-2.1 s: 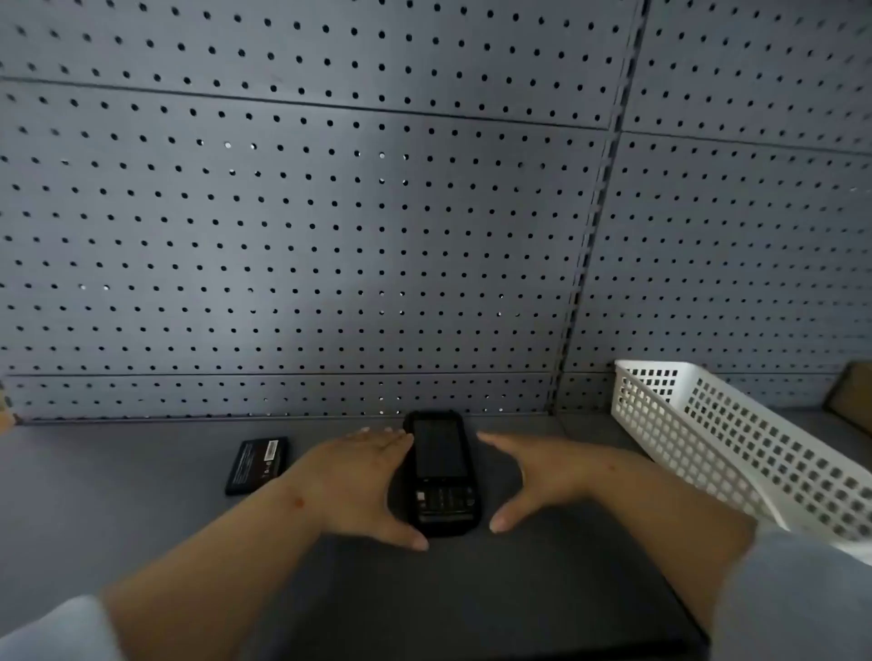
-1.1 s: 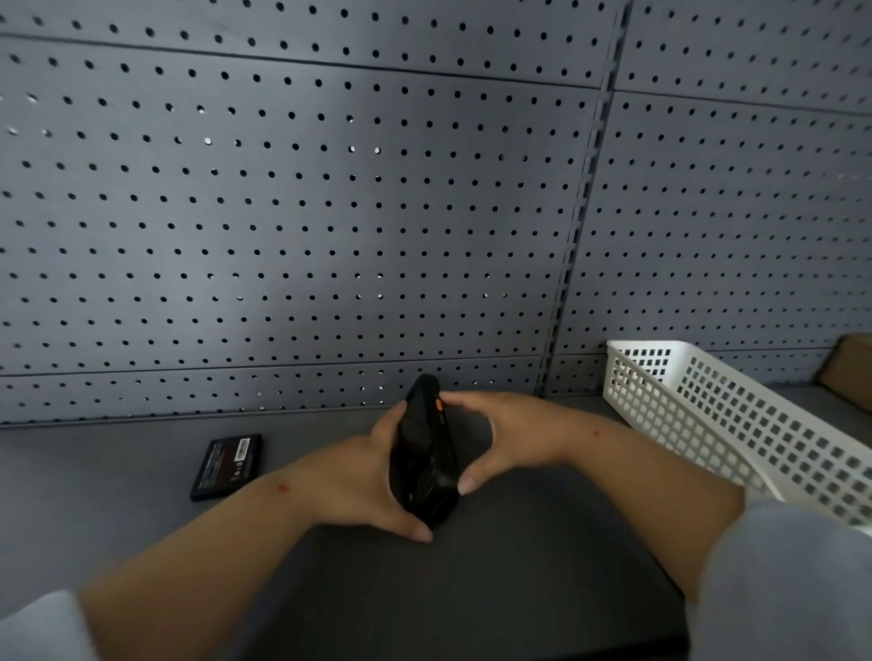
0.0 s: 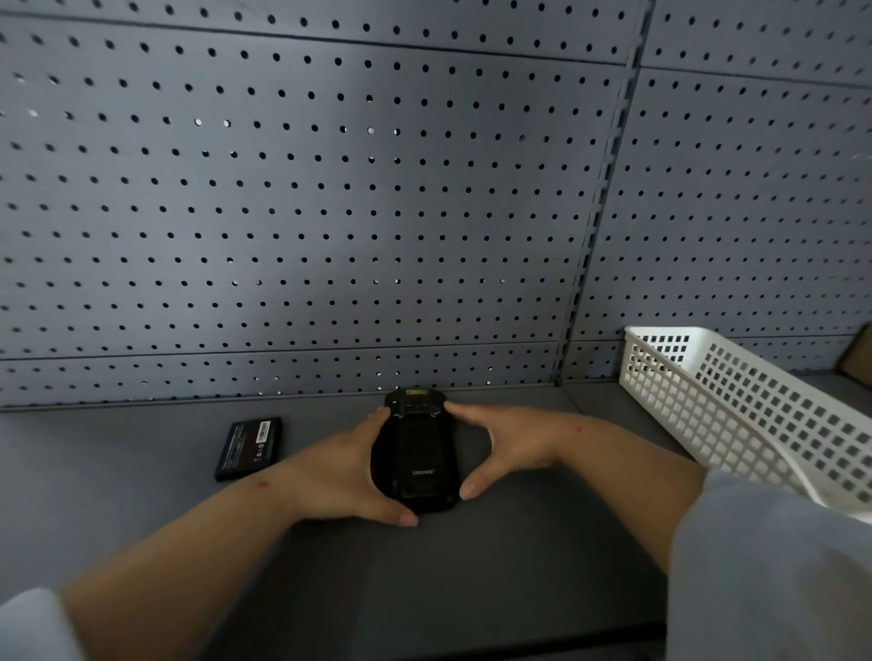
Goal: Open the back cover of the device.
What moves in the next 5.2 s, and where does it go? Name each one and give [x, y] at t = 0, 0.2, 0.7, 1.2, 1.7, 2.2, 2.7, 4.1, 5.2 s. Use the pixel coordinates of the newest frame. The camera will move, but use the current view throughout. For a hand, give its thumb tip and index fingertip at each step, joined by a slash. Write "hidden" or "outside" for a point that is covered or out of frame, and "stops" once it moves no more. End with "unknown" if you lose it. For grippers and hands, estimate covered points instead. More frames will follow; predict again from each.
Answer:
left hand: [422, 522]/[398, 398] [418, 518]/[392, 397] [423, 509]/[398, 393] [418, 513]/[398, 392] [415, 519]/[400, 392] [417, 523]/[399, 391] [411, 526]/[399, 392] [391, 412]/[402, 379] [401, 402]/[407, 383]
right hand: [459, 491]/[444, 395] [457, 494]/[443, 396] [463, 486]/[446, 394] [443, 406]/[439, 384] [443, 399]/[438, 382] [442, 396]/[444, 389] [443, 396]/[445, 390] [460, 491]/[446, 401] [458, 492]/[445, 401]

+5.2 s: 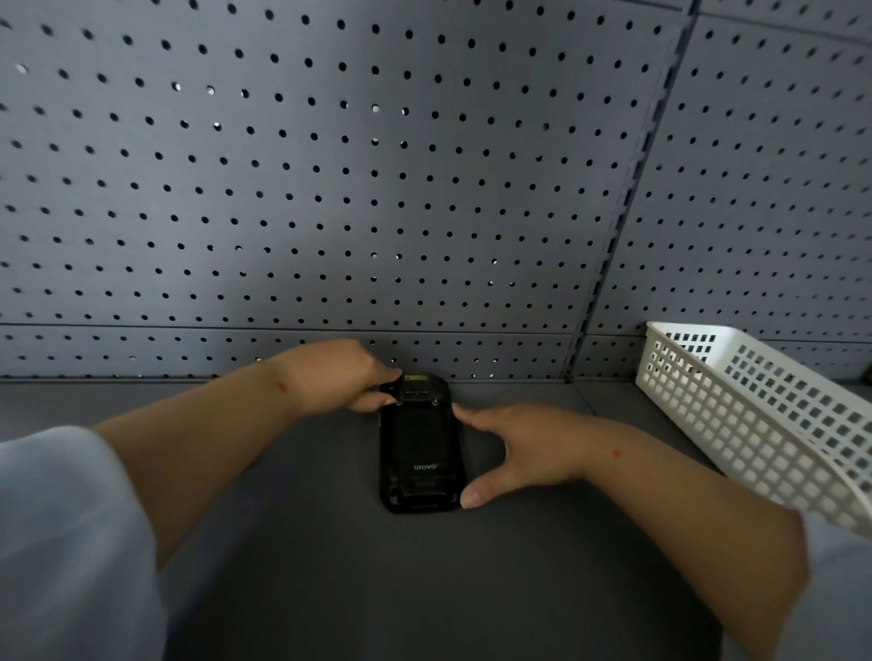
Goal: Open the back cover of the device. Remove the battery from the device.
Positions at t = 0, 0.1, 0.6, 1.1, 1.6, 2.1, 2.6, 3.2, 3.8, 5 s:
black handheld terminal: [421, 443] [420, 442] [422, 443] [423, 441] [420, 441] [422, 439] [422, 441] [424, 463] [423, 468] [430, 480]
black back cover: [422, 444] [422, 444] [422, 444] [422, 444] [422, 444] [422, 444] [422, 444] [421, 443] [424, 444] [562, 464]
left hand: [396, 393]/[404, 371] [397, 393]/[404, 373] [391, 390]/[405, 370] [395, 391]/[405, 371] [398, 385]/[401, 369] [397, 386]/[402, 368] [402, 384]/[403, 371] [413, 536]/[390, 391] [413, 527]/[401, 391] [406, 534]/[392, 392]
right hand: [458, 499]/[445, 394] [458, 500]/[445, 395] [458, 500]/[444, 394] [456, 500]/[445, 393] [457, 500]/[444, 394] [456, 500]/[444, 394] [456, 499]/[444, 395] [420, 464]/[420, 391] [404, 412]/[415, 397] [540, 426]/[544, 421]

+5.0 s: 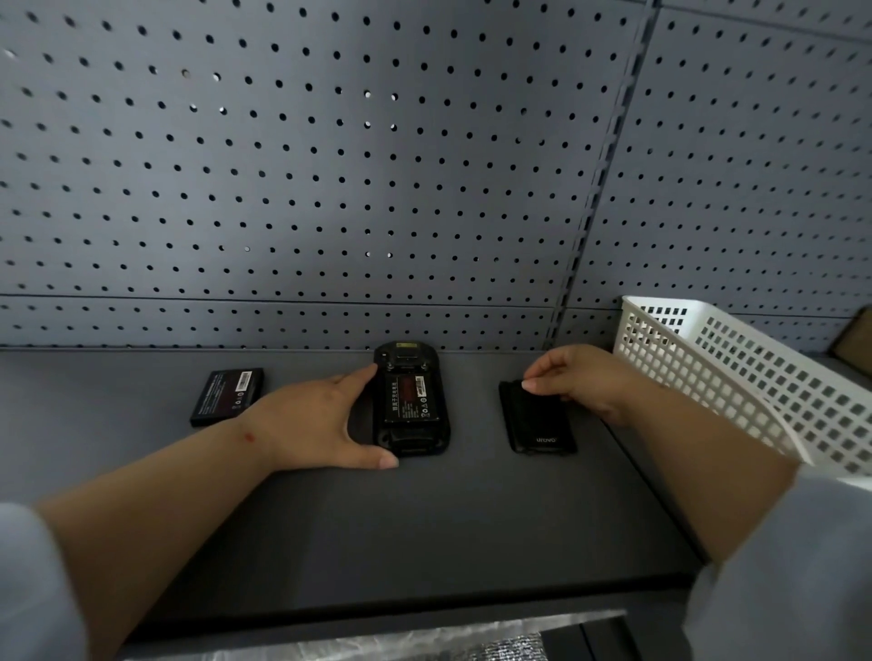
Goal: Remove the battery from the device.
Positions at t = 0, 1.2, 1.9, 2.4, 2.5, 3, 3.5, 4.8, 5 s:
black battery with label: [411, 397] [407, 397] [413, 382] hidden hidden hidden [551, 318] [744, 384] [767, 391]
left hand: [395, 466]/[385, 356] [398, 467]/[384, 356] [392, 463]/[384, 356] [395, 462]/[386, 356] [396, 463]/[385, 356] [403, 466]/[390, 363] [514, 439]/[474, 372] [667, 421]/[614, 356] [660, 423]/[609, 358]
right hand: [520, 388]/[524, 383] [420, 414]/[418, 374] [388, 379]/[418, 353] [379, 374]/[407, 369] [384, 373]/[405, 380] [410, 351]/[447, 368] [536, 302]/[599, 325] [723, 383]/[784, 403] [719, 389]/[775, 407]

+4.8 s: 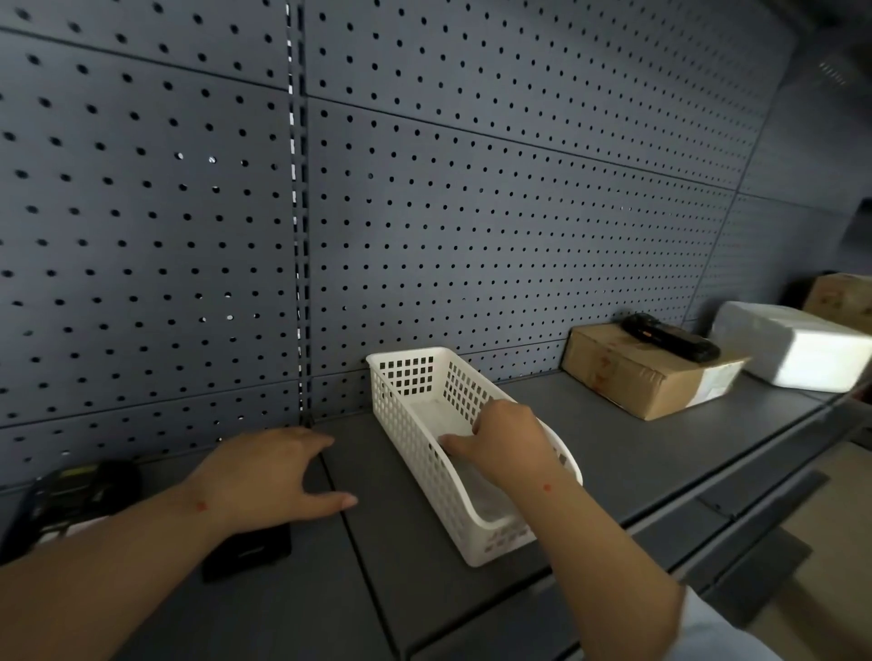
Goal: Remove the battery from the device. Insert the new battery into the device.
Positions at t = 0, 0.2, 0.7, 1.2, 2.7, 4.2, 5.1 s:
black battery with label: [430, 442] [456, 442] [460, 455] [456, 462] hidden hidden hidden
black battery with label: outside outside outside outside outside hidden [81, 514]
left hand: [352, 506]/[348, 426] [348, 508]/[344, 428] [329, 507]/[328, 424] [222, 522]/[240, 425] outside outside outside
right hand: [441, 433]/[483, 444] [440, 439]/[481, 447] [452, 451]/[484, 451] [384, 387]/[431, 378] outside/[71, 526] [9, 600]/[64, 499] [68, 539]/[64, 511]

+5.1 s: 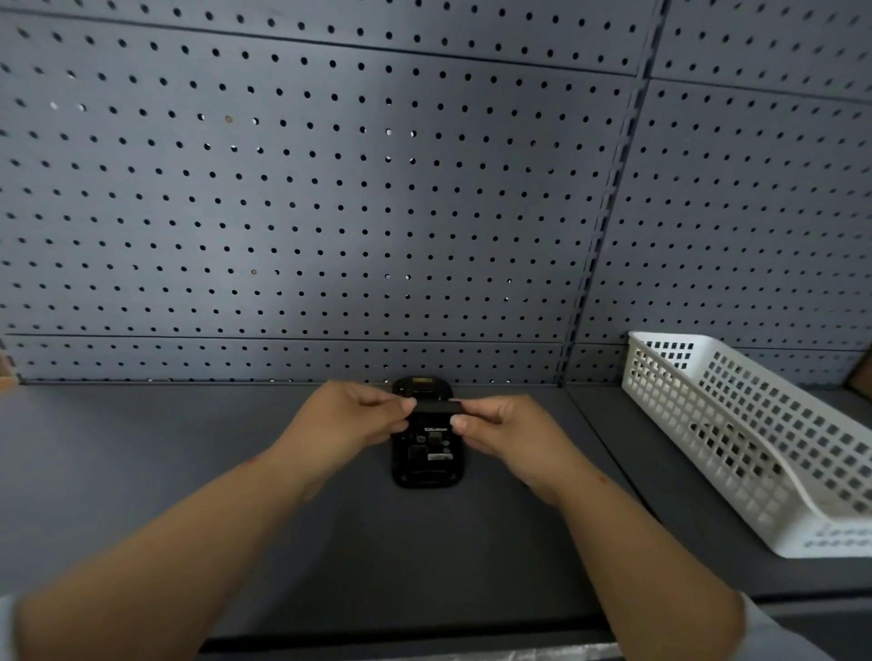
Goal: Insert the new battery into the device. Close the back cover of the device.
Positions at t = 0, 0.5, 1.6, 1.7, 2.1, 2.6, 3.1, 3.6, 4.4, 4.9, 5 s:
black back cover: [548, 448] [548, 448] [548, 448] [548, 448] [548, 448] [548, 448] [548, 448] [548, 448] [456, 393] [427, 416] [427, 416]
black battery with label: [433, 409] [433, 422] [426, 421] [426, 422] [426, 428] [426, 431] [424, 431] [424, 433] [424, 433] hidden hidden
left hand: [414, 400]/[420, 404] [411, 417]/[411, 415] [405, 427]/[408, 401] [406, 432]/[411, 404] [406, 443]/[412, 421] [407, 455]/[414, 434] [418, 476]/[424, 452] [423, 481]/[408, 404] [423, 483]/[404, 389] [426, 480]/[398, 378] [426, 479]/[398, 377]
right hand: [450, 422]/[438, 403] [450, 425]/[440, 403] [444, 439]/[442, 408] [444, 442]/[442, 416] [444, 451]/[443, 431] [444, 450]/[441, 434] [440, 433]/[442, 454] [523, 437]/[522, 381] [461, 364]/[458, 357] [425, 386]/[422, 380] [426, 387]/[423, 384]

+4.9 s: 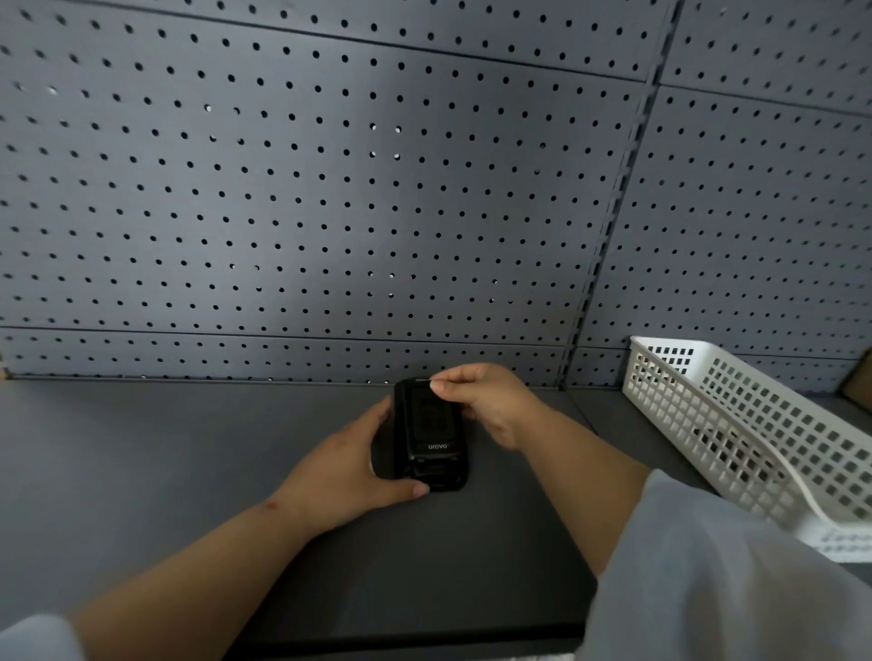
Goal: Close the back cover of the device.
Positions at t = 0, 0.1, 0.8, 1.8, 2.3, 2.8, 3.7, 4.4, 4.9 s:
left hand: [432, 482]/[403, 378] [432, 482]/[403, 377] [432, 484]/[401, 379] [429, 485]/[418, 394] [427, 481]/[426, 406] [427, 481]/[426, 410] [427, 483]/[424, 410] [422, 493]/[422, 385] [420, 494]/[423, 390]
right hand: [429, 387]/[426, 381] [430, 388]/[427, 385] [432, 387]/[430, 384] [427, 407]/[426, 397] [427, 410]/[440, 383] [429, 408]/[437, 384] [433, 411]/[445, 387] [435, 429]/[448, 386] [434, 432]/[447, 387]

